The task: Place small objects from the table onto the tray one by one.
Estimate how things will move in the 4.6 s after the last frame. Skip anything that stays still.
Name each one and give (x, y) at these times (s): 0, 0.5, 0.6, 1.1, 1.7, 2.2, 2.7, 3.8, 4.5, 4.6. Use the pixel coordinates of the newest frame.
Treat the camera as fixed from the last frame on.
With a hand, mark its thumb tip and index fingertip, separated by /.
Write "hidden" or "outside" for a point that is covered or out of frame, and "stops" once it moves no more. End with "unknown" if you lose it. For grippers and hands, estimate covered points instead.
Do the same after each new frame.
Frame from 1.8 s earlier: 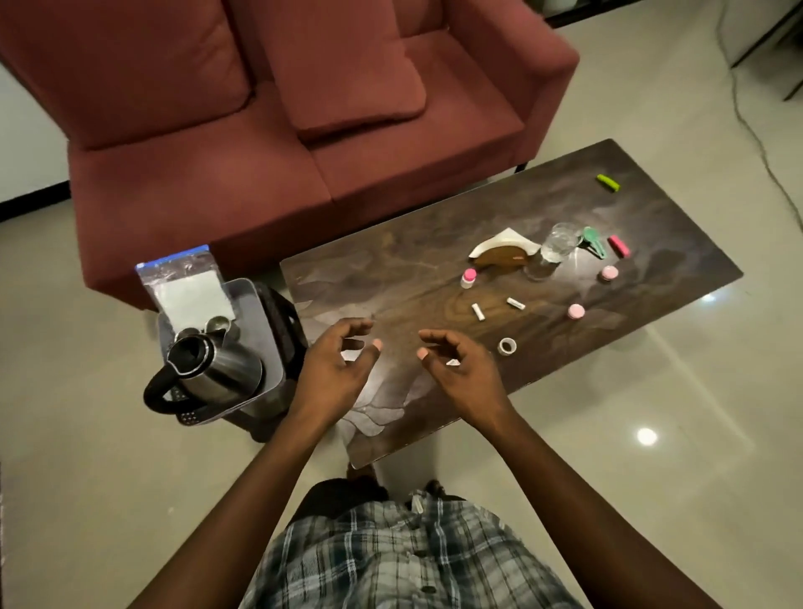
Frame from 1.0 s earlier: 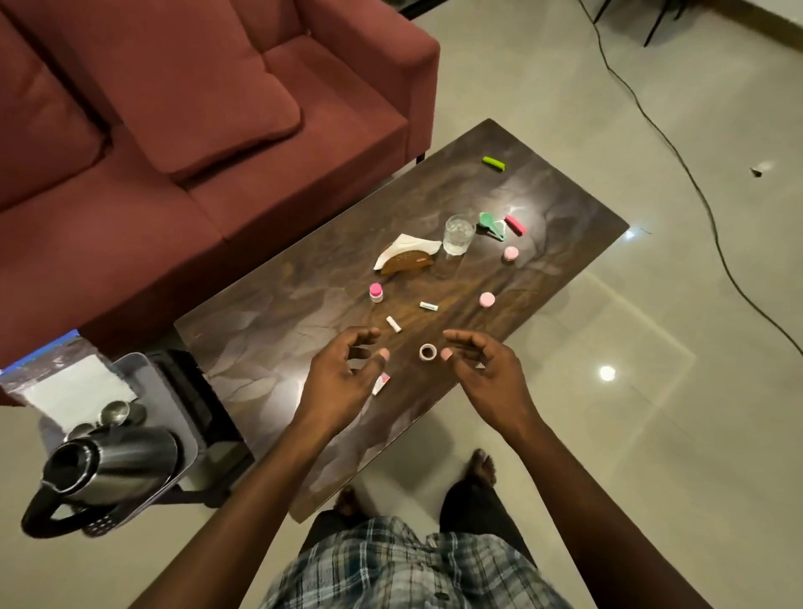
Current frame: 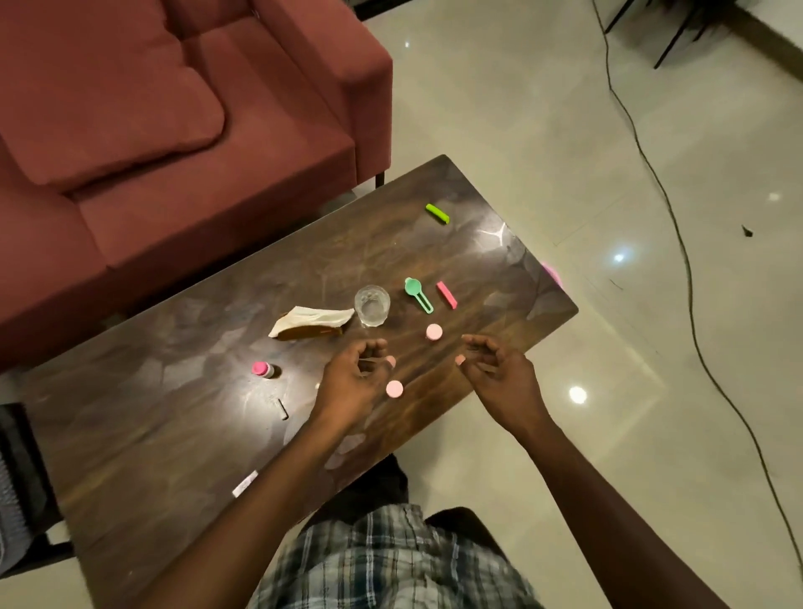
green measuring scoop: (417, 293) (417, 293) (417, 293) (415, 290) (423, 267) (420, 313) (354, 394) outside outside outside
pink bag clip: (447, 294) (447, 294) (447, 294) (444, 289) (451, 244) (442, 280) (395, 354) (73, 495) outside outside
left hand: (390, 357)/(387, 343) (424, 316)/(415, 312) (432, 311)/(420, 312) (422, 293)/(416, 301) (428, 278)/(427, 278) (434, 320)/(430, 324) (370, 402)/(365, 404) outside outside outside
right hand: (460, 357)/(466, 339) (455, 296)/(455, 286) (451, 293)/(451, 284) (440, 295)/(444, 278) (450, 249)/(449, 244) (437, 285)/(438, 280) (394, 365)/(388, 358) (63, 511)/(50, 502) outside outside

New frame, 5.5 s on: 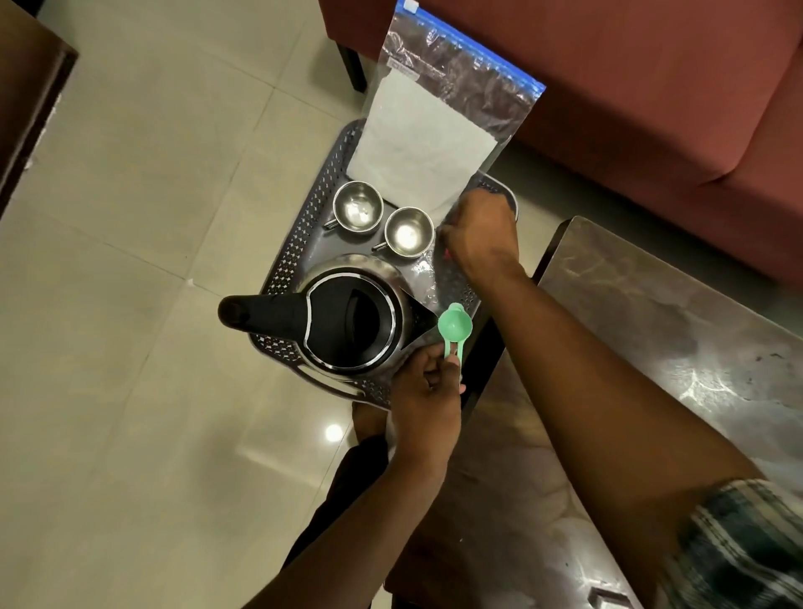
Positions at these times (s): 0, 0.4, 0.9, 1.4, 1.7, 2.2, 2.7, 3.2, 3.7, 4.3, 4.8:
green measuring scoop: (454, 333) (491, 291) (480, 236) (478, 235) stops
pink bag clip: (476, 242) (454, 232) stops
white and pink eraser: (610, 599) (610, 599) (610, 599) (610, 599) (610, 599) (610, 599) outside (616, 592) (559, 470) (455, 373) (439, 383)
small tape roll: outside outside outside outside outside outside outside outside (667, 518) (455, 282) (432, 272)
left hand: (450, 357)/(454, 346) (483, 315)/(492, 308) (473, 255)/(468, 246) (471, 267)/(456, 254) (474, 297)/(468, 277) (610, 499)/(618, 483) outside outside/(648, 596) (593, 498)/(594, 458) (466, 385)/(461, 351) (443, 394)/(435, 364)
right hand: (458, 228)/(455, 227) (522, 248)/(521, 254) (545, 320)/(545, 323) (538, 333)/(538, 336) (566, 358)/(568, 365) (693, 556)/(698, 560) outside outside (666, 544)/(692, 521) (455, 306)/(456, 267) (428, 277)/(444, 267)

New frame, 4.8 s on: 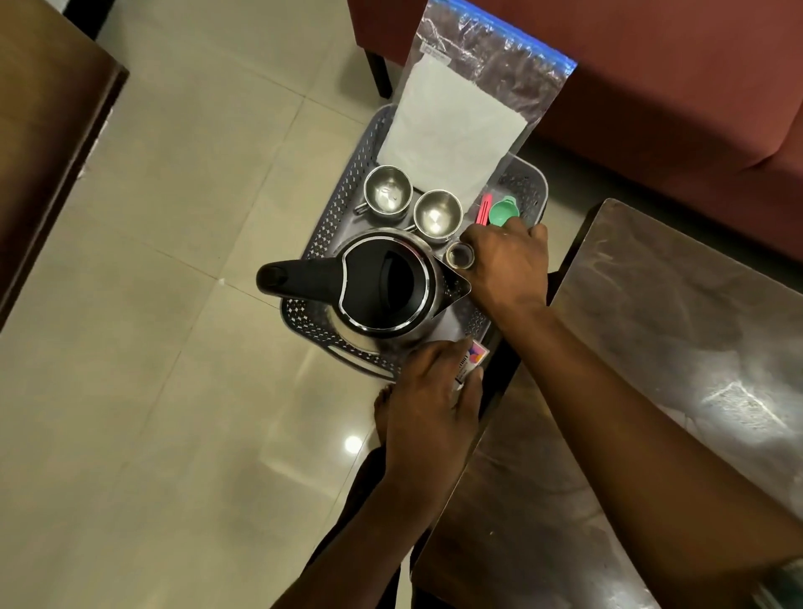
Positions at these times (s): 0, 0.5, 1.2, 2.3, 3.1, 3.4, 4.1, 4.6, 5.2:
white and pink eraser: (470, 360) (484, 361) (491, 317) (468, 290) stops
left hand: (475, 367)/(467, 339) (486, 368)/(480, 343) (488, 344)/(481, 326) (507, 318)/(467, 298) (523, 329)/(509, 294) (580, 372)/(576, 335) (777, 593)/(778, 550) outside outside/(800, 590)
right hand: (457, 260)/(473, 250) (475, 265)/(482, 259) (491, 306)/(500, 300) (485, 274)/(487, 261) (518, 285)/(509, 260) (612, 370)/(605, 352) outside outside outside

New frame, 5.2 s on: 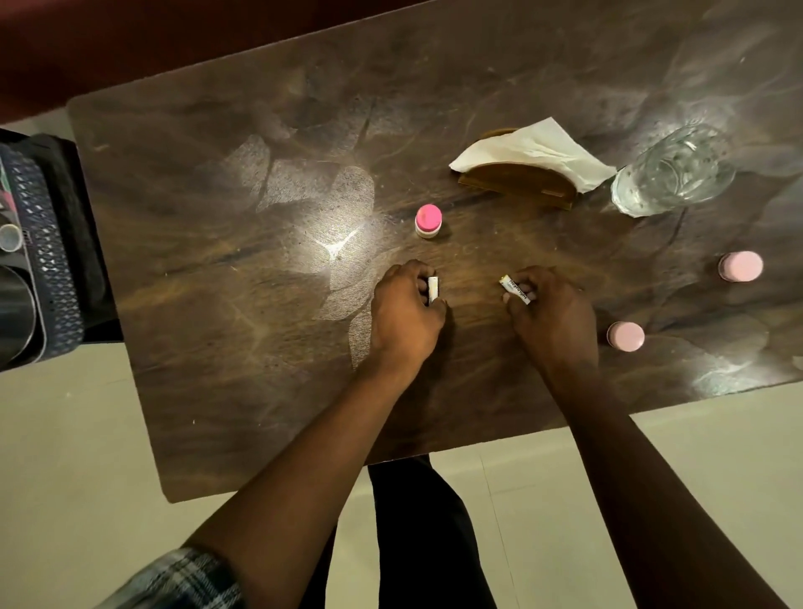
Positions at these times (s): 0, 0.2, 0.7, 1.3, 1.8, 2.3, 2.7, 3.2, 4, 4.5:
white battery: (433, 289) (416, 290) (204, 306) outside outside outside outside outside (18, 257) (38, 260)
white battery: (516, 290) (500, 287) (307, 279) (17, 267) outside hidden hidden hidden hidden hidden
left hand: (440, 302)/(435, 274) (421, 304)/(416, 275) (215, 317)/(198, 287) outside outside outside outside outside outside outside
right hand: (510, 295)/(512, 282) (498, 292)/(500, 279) (307, 291)/(298, 272) (3, 281)/outside outside outside outside outside (11, 250)/(10, 241) (21, 227)/(25, 221)

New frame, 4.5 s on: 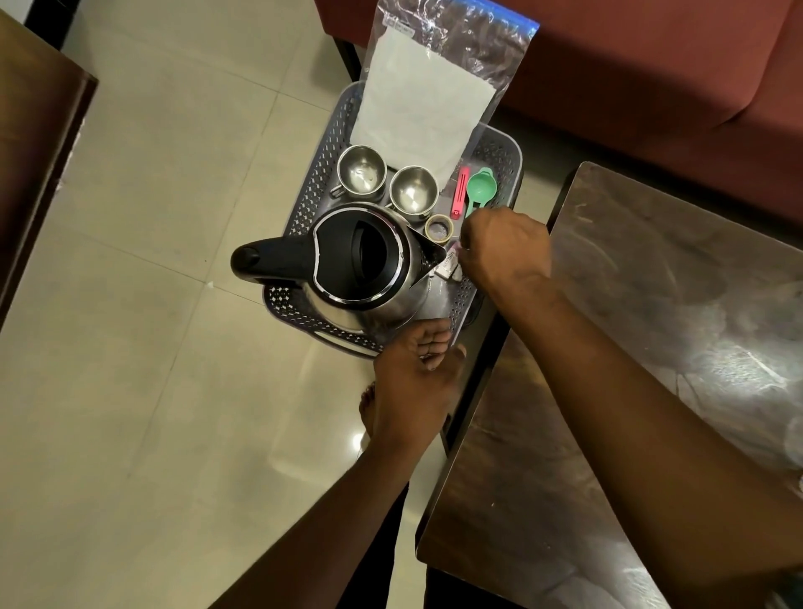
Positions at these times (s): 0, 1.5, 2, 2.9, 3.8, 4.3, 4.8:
white glue stick with bright pink cap: outside outside outside (797, 487) (404, 353) (404, 347) (405, 344)
small pale pink bottle: hidden outside outside outside (509, 350) (434, 323) (424, 324)
left hand: (463, 347)/(453, 325) outside outside outside (427, 368)/(402, 348) (419, 359)/(395, 339) (418, 350)/(394, 336)
right hand: (477, 240)/(476, 232) outside outside outside (494, 364)/(498, 321) (437, 331)/(444, 315) (433, 333)/(441, 318)

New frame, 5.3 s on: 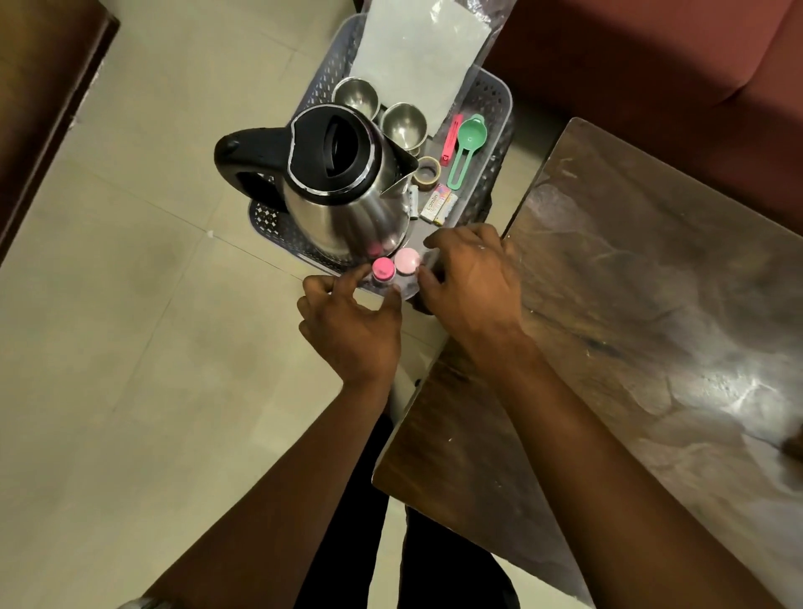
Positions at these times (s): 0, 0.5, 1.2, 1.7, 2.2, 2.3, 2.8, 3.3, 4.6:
left hand: (396, 288)/(370, 271) (561, 387)/(555, 350) outside outside outside outside outside outside outside
right hand: (425, 267)/(431, 243) (628, 414)/(637, 385) outside outside outside outside outside outside outside

